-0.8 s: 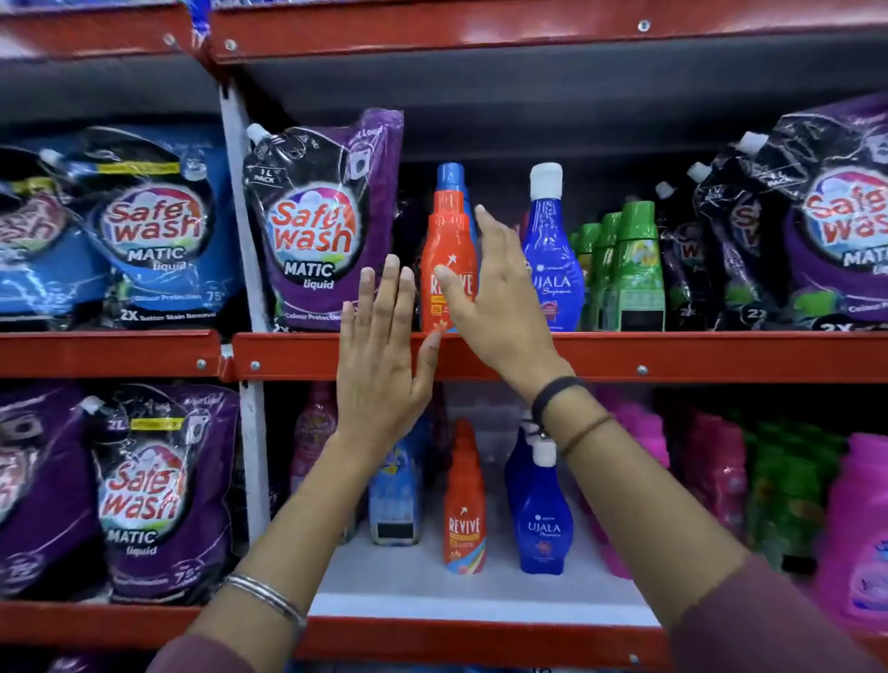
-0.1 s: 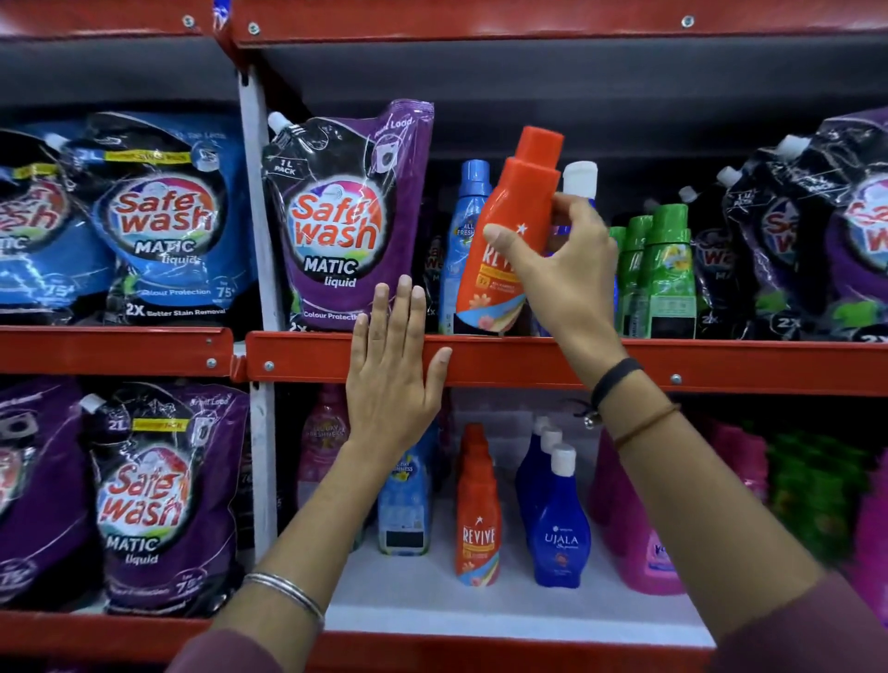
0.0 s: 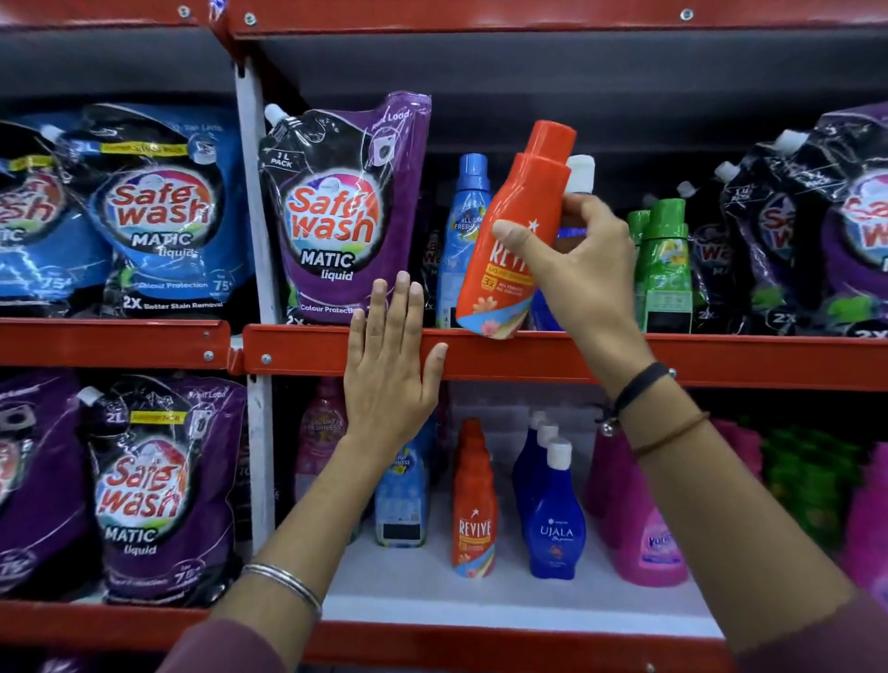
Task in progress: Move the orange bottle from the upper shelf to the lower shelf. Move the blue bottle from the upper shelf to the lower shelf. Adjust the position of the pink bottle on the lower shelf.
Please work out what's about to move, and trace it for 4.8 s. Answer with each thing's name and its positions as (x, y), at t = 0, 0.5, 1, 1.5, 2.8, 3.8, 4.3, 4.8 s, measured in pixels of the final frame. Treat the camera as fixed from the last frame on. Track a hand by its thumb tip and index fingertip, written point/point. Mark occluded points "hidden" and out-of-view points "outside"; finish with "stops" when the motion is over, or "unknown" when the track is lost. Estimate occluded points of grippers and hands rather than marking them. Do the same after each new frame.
orange Revive bottle: (515, 233) (517, 455) (482, 539) (479, 553) (487, 554) stops
blue Ujala bottle: (572, 236) (572, 236) (572, 236) (572, 236) (660, 233) (581, 544) (573, 546) (587, 552)
left hand: (437, 337)/(408, 281) (438, 347)/(419, 294) (435, 347)/(418, 295) (436, 345)/(420, 295) (531, 353)/(497, 298) (527, 350)/(499, 301) (526, 351)/(500, 300) (582, 349)/(556, 293)
right hand: (498, 219)/(540, 200) (504, 456)/(529, 415) (467, 546)/(492, 505) (472, 556)/(495, 508) (654, 239)/(670, 214) (570, 559)/(584, 518) (568, 561)/(574, 518) (805, 528)/(826, 505)

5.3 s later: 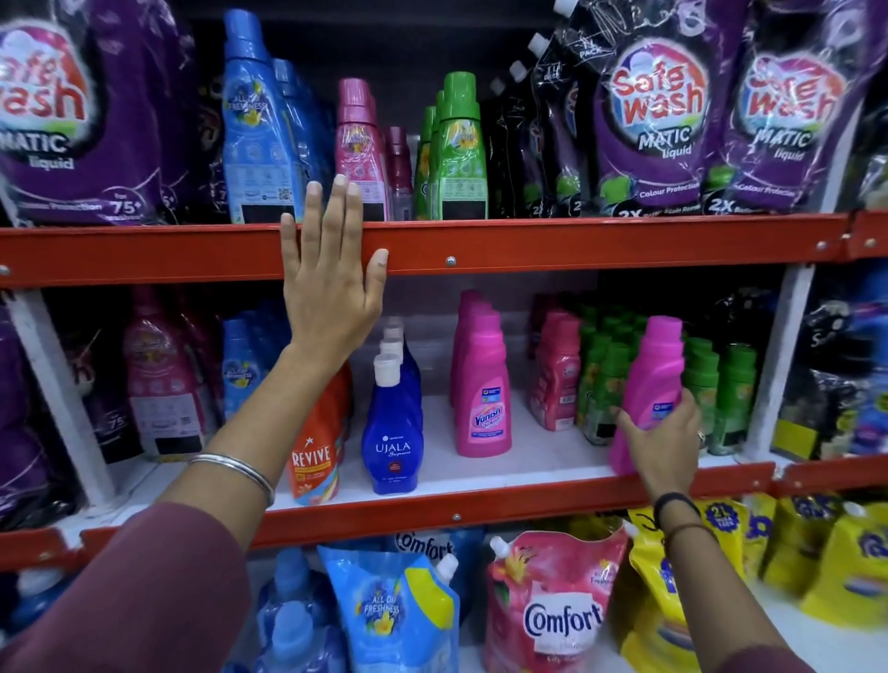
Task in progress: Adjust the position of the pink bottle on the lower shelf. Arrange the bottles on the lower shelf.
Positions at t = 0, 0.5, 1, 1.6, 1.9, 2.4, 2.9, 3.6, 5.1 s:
pink Vanish bottle: (649, 395) (565, 383) (492, 403) stops
left hand: (378, 241)/(347, 184) (376, 241)/(346, 184) (378, 243)/(348, 187) (423, 317)/(407, 261) (482, 422)/(469, 372) (490, 428)/(465, 411) (475, 425)/(474, 410) (354, 430)/(363, 409) (251, 442)/(271, 415)
right hand: (616, 410)/(683, 393) (530, 399)/(592, 377) (461, 416)/(524, 402) (506, 401)/(524, 404) (539, 419)/(534, 406) (543, 411)/(514, 410) (552, 419)/(520, 414) (441, 425)/(432, 413) (327, 436)/(324, 424)

